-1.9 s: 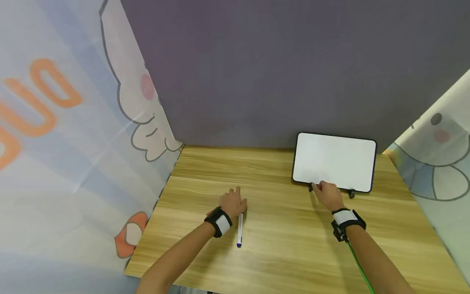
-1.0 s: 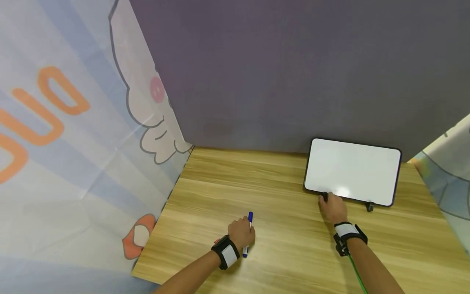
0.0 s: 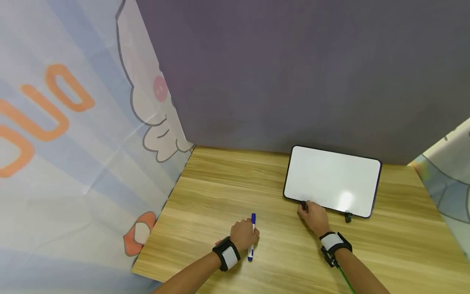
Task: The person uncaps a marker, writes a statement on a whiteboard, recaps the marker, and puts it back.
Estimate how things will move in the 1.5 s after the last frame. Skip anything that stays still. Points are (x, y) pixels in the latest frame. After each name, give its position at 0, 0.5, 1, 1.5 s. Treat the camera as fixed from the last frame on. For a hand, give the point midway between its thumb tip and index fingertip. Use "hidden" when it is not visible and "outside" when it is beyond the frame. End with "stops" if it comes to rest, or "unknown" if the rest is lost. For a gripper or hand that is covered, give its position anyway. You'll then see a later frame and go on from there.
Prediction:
small black-framed whiteboard: (333, 181) (311, 185) (296, 187) hidden
white marker with blue end: (252, 240) (254, 233) (253, 224) (270, 217)
blue marker cap: (253, 218) (255, 211) (252, 203) (271, 193)
left hand: (253, 235) (255, 228) (254, 221) (271, 212)
right hand: (306, 214) (286, 219) (272, 224) unknown

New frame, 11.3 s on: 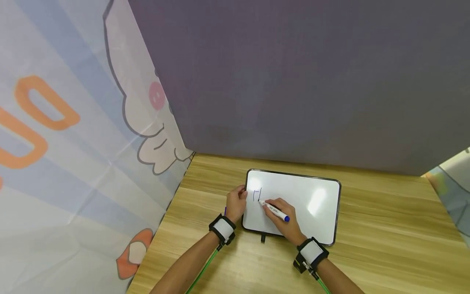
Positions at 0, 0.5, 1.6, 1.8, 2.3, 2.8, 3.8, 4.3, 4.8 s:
white marker with blue end: (275, 211) (277, 206) (283, 206) (284, 203) (285, 201) (283, 210) (288, 203) (288, 209) (292, 205)
right hand: (266, 209) (268, 203) (272, 204) (275, 201) (275, 199) (274, 209) (279, 201) (279, 206) (282, 202)

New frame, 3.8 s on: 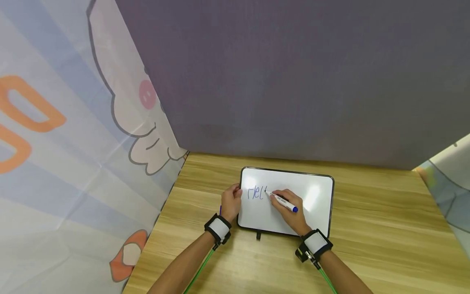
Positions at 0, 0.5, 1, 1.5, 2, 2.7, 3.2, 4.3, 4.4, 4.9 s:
white marker with blue end: (282, 201) (282, 206) (286, 203) (285, 204) (287, 206) (291, 206) (290, 204) (293, 206) (293, 208) (295, 209)
right hand: (273, 199) (273, 204) (276, 200) (276, 202) (277, 204) (280, 202) (280, 202) (283, 203) (283, 204) (286, 205)

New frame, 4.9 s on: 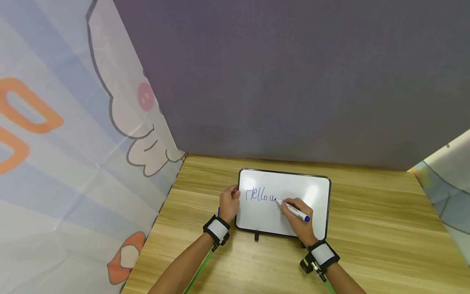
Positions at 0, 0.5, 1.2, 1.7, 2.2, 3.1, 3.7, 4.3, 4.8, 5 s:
white marker with blue end: (293, 210) (296, 210) (294, 210) (294, 211) (296, 210) (297, 211) (297, 209) (298, 211) (300, 209) (303, 209)
right hand: (284, 206) (288, 206) (285, 207) (285, 207) (287, 207) (288, 207) (289, 206) (289, 208) (292, 206) (294, 205)

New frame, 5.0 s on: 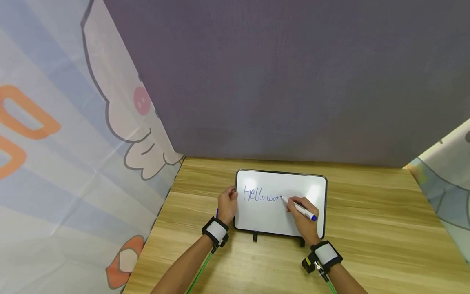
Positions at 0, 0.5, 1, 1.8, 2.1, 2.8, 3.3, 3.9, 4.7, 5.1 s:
white marker with blue end: (300, 208) (299, 208) (300, 213) (305, 207) (304, 208) (304, 209) (304, 208) (309, 212) stops
right hand: (291, 204) (290, 203) (292, 209) (296, 202) (296, 203) (297, 204) (297, 204) (301, 207) stops

